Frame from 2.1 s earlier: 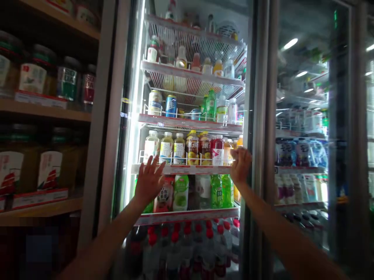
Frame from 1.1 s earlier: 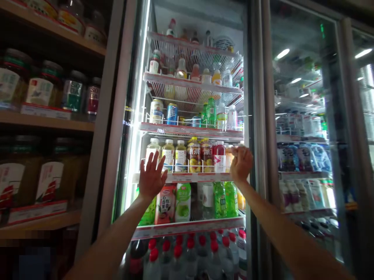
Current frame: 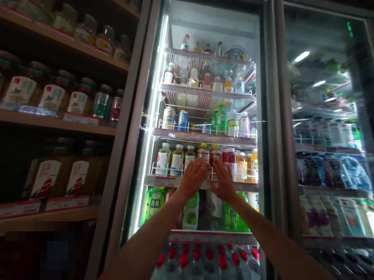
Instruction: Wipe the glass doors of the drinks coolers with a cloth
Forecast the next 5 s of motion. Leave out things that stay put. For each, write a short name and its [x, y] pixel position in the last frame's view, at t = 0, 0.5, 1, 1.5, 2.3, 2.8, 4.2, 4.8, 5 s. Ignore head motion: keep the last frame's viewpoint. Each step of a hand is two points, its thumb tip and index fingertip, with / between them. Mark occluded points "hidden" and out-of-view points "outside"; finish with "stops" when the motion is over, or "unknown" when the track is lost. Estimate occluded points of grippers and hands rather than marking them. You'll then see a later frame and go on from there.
small crumpled pale cloth: [206, 166] [170, 146] [149, 138] [166, 144] [195, 167] [182, 170] [172, 181] [151, 180] [180, 200]
left hand: [205, 173]/[209, 163] [174, 149]/[175, 142] [160, 148]/[158, 136] [174, 154]/[175, 142] [191, 178]/[199, 169] [179, 182]/[187, 174] [171, 195]/[178, 184] [159, 194]/[161, 180] [173, 213]/[180, 202]
right hand: [209, 179]/[212, 162] [221, 176]/[221, 162] [224, 174]/[225, 160] stops

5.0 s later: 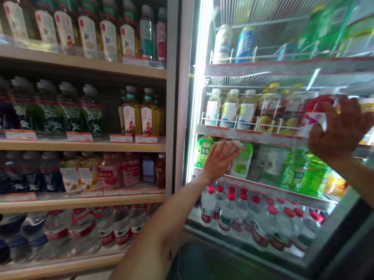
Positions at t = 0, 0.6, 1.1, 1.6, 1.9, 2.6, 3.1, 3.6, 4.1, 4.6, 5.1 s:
small crumpled pale cloth: [234, 148] [236, 171] [235, 171] [235, 157] [236, 147] [248, 123] [254, 133] [270, 129] [270, 126] [284, 119] [275, 119]
left hand: [225, 158]/[234, 149] [225, 173]/[239, 173] [225, 175]/[239, 174] [226, 162]/[240, 161] [227, 155]/[241, 151] [240, 136]/[256, 130] [243, 141]/[260, 138] [257, 136]/[274, 133] [258, 139]/[274, 135] [274, 132]/[284, 122] [247, 136]/[246, 112]
right hand: [311, 125]/[323, 102] [311, 124]/[319, 103] [311, 124]/[318, 102] [312, 124]/[320, 99] [312, 125]/[320, 101] [313, 127]/[317, 107] [313, 132]/[317, 113] [312, 132]/[317, 112] [312, 132]/[317, 112] [316, 131]/[320, 112] [278, 132]/[273, 119]

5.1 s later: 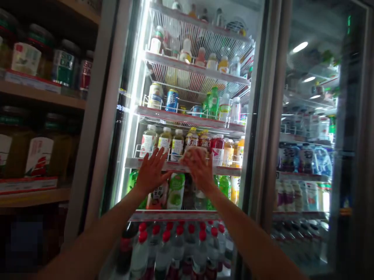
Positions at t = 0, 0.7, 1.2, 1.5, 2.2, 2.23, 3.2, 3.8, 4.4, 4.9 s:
small crumpled pale cloth: [191, 156] [225, 160] [226, 173] [194, 182] [224, 191] [237, 192] [228, 212] [233, 210] [210, 219] [161, 231]
left hand: [173, 171]/[168, 152] [173, 172]/[168, 153] [173, 172]/[168, 154] [170, 174]/[168, 159] [169, 181]/[168, 166] [169, 181]/[168, 166] [170, 188]/[169, 174] [171, 197]/[173, 182] [170, 199]/[173, 185] [110, 240]/[123, 221]
right hand: [193, 166]/[189, 157] [219, 171]/[218, 160] [217, 186]/[218, 174] [197, 194]/[194, 182] [216, 204]/[216, 191] [222, 203]/[223, 191] [218, 223]/[218, 208] [220, 224]/[224, 208] [206, 238]/[208, 219] [168, 246]/[159, 228]

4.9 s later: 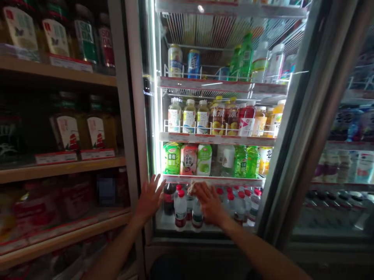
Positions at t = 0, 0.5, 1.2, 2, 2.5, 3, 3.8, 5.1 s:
small crumpled pale cloth: [196, 189] [172, 191] [195, 181] [230, 201] [246, 194] [264, 196] [282, 143] [213, 140]
left hand: [160, 192]/[165, 180] [151, 192]/[154, 178] [162, 188]/[166, 174] [209, 198]/[217, 188] [220, 196]/[228, 186] [221, 193]/[229, 181] [204, 164]/[208, 152] [174, 147]/[173, 135]
right hand: [203, 200]/[194, 187] [175, 202]/[165, 190] [200, 196]/[190, 185] [233, 208]/[225, 195] [247, 203]/[242, 190] [262, 203]/[261, 190] [271, 154]/[275, 143] [216, 150]/[212, 137]

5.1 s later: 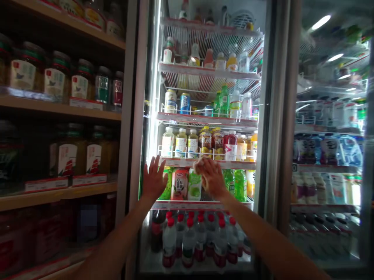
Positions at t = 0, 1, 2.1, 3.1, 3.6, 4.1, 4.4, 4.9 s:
small crumpled pale cloth: [201, 165] [155, 147] [203, 121] [259, 129] [253, 125] [246, 120] [215, 134] [203, 132]
left hand: [166, 172]/[166, 161] [138, 170]/[138, 155] [171, 148]/[173, 135] [184, 147]/[184, 135] [184, 141]/[182, 129] [181, 137]/[179, 124] [179, 139]/[179, 126] [179, 140]/[178, 127]
right hand: [204, 174]/[200, 162] [161, 159]/[150, 149] [202, 134]/[197, 125] [250, 136]/[251, 128] [245, 132]/[246, 125] [238, 130]/[238, 121] [219, 140]/[212, 134] [210, 138]/[204, 132]

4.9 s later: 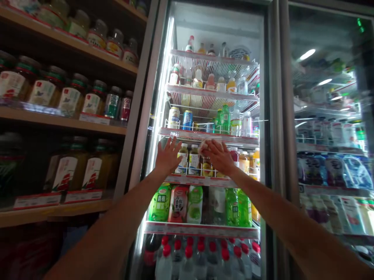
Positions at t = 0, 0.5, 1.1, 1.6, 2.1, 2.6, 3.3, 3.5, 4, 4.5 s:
small crumpled pale cloth: [205, 149] [197, 154] [200, 141] [191, 134] [207, 143] [203, 155] [161, 138] [197, 158] [191, 171] [190, 174]
left hand: [181, 155]/[181, 142] [180, 155]/[181, 142] [200, 150]/[203, 138] [193, 137]/[193, 130] [206, 148]/[208, 140] [202, 158]/[204, 151] [175, 146]/[174, 138] [197, 169]/[200, 162] [190, 177]/[194, 169] [190, 180]/[194, 172]
right hand: [213, 154]/[206, 148] [204, 158]/[196, 153] [202, 153]/[199, 143] [223, 159]/[224, 148] [225, 160]/[225, 150] [226, 161]/[225, 150] [226, 162]/[225, 150] [225, 165]/[225, 153] stops

